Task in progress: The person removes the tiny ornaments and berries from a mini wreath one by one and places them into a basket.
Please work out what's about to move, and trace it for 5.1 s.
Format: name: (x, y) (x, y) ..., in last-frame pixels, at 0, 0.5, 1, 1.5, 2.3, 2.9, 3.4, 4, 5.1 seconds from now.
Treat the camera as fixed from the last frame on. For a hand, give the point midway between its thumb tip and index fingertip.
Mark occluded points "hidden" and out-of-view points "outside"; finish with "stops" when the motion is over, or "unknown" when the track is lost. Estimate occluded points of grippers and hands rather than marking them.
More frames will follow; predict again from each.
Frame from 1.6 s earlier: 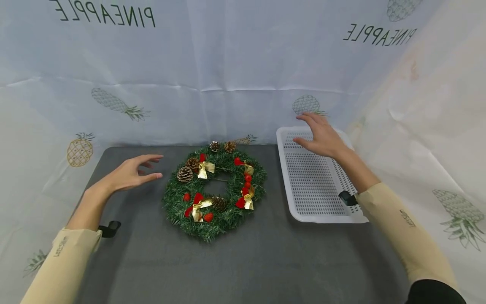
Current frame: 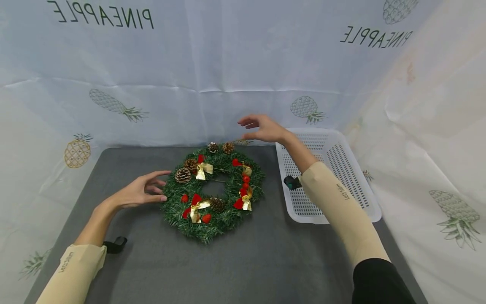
small golden-brown pine cone: (228, 148) (228, 148) (228, 147) (230, 149) (241, 140) (270, 130) (283, 133) (286, 141) (285, 152)
right hand: (240, 130) (232, 134) (224, 147) (225, 151) (237, 142) (268, 130) (284, 132) (288, 139) (283, 151)

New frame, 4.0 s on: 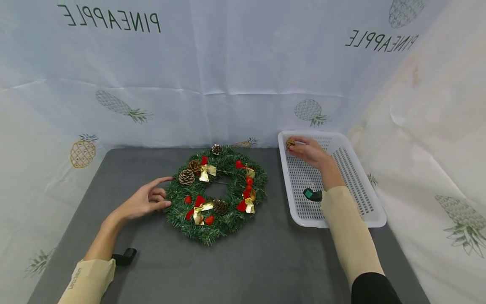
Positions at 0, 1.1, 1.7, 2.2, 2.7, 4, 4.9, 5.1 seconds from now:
small golden-brown pine cone: (290, 144) (288, 154) stops
right hand: (292, 142) (286, 153) (287, 151) (291, 145) (293, 140) (262, 131) (234, 135) (229, 137)

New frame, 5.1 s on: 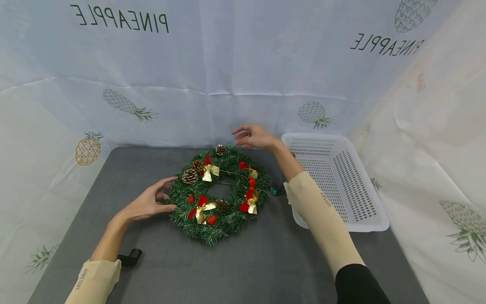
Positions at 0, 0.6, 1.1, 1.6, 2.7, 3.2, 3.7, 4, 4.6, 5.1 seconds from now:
small white-tipped pine cone: (220, 149) (220, 149) (219, 149) (218, 151) (226, 140) (242, 133) (266, 132) (279, 136) (293, 144) (297, 153)
right hand: (233, 138) (221, 144) (220, 146) (217, 151) (225, 141) (240, 132) (266, 132) (279, 134) (294, 143) (298, 153)

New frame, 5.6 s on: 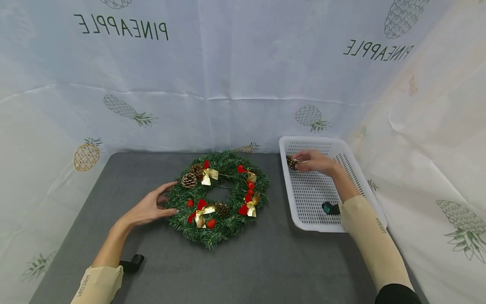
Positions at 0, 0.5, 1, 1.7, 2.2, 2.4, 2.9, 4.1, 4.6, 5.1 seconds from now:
right hand: (295, 164) (293, 169) (294, 168) (295, 162) (295, 154) (293, 152) (280, 152) (246, 168) (232, 181) (222, 199)

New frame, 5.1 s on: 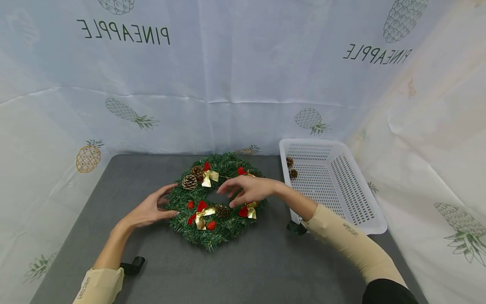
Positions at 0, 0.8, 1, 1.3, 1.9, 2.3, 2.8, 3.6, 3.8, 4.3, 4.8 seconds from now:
dark brown pine cone: (223, 212) (223, 212) (227, 212) (230, 211) (231, 203) (242, 192) (261, 172) (295, 152) (298, 153) (302, 156) (304, 160)
right hand: (223, 201) (222, 218) (225, 219) (229, 215) (233, 205) (243, 192) (261, 173) (297, 152) (301, 153) (305, 156) (308, 161)

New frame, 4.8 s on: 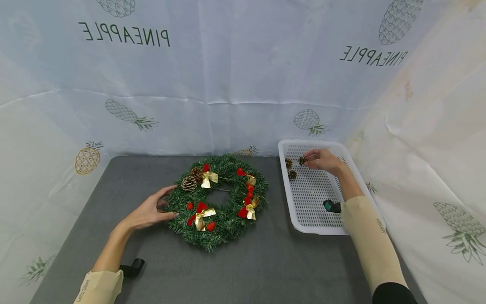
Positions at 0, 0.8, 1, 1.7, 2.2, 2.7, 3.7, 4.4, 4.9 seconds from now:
right hand: (307, 162) (307, 167) (308, 166) (311, 161) (309, 153) (298, 146) (270, 146) (248, 152) (231, 156)

